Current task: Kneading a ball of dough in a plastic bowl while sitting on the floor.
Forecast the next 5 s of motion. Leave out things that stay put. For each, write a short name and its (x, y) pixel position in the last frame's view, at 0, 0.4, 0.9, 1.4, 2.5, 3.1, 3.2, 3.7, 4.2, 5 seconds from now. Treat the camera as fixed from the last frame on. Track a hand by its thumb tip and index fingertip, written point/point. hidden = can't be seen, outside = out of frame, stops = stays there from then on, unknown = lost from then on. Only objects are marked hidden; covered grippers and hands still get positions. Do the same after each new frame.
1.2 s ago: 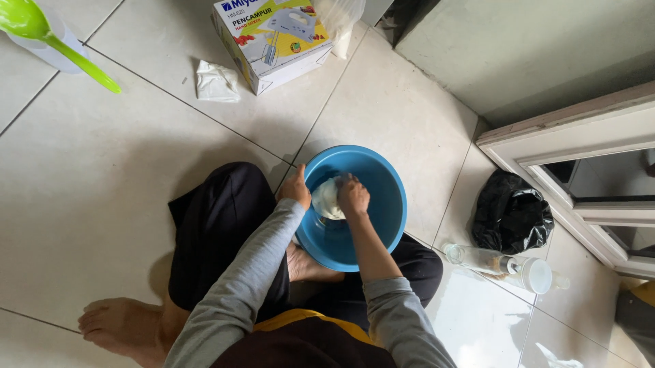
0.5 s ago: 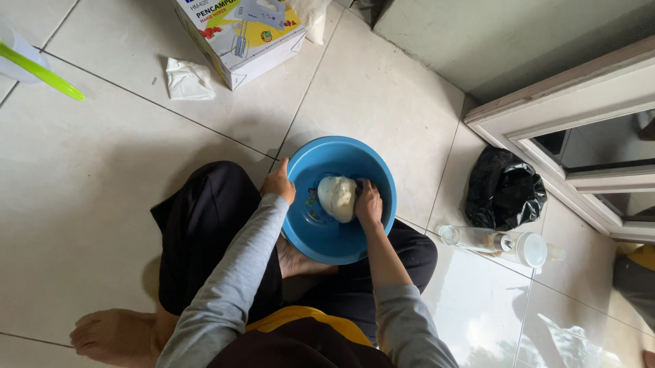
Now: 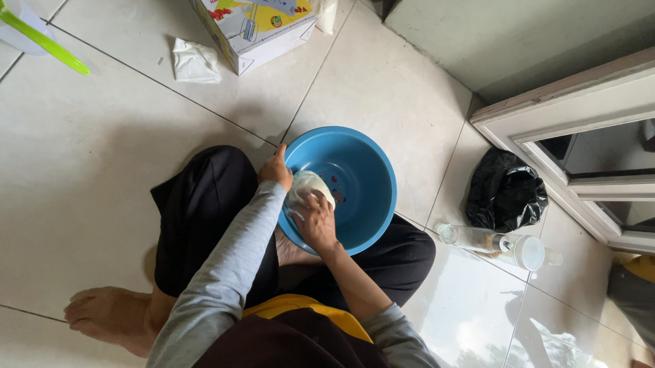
ball of white dough: (310, 193) (328, 200) (313, 193) (330, 205) (315, 209) (334, 186) (329, 184) (318, 197) (332, 206) (324, 182)
right hand: (291, 215)/(293, 208) (351, 197)/(351, 185) (298, 200)/(293, 193) (347, 209)/(346, 209) (308, 227)/(308, 226) (351, 172)/(345, 171) (343, 167)/(339, 168) (297, 201)/(297, 199) (348, 218)/(344, 216) (318, 171)/(315, 171)

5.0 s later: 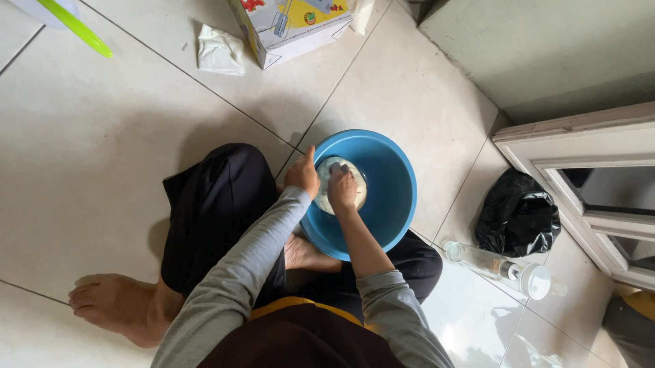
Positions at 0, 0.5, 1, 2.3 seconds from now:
ball of white dough: (340, 185) (338, 215) (346, 200) (363, 194)
right hand: (335, 174)/(332, 173) (337, 231)/(335, 227) (380, 196)/(386, 180) (333, 229)/(347, 206)

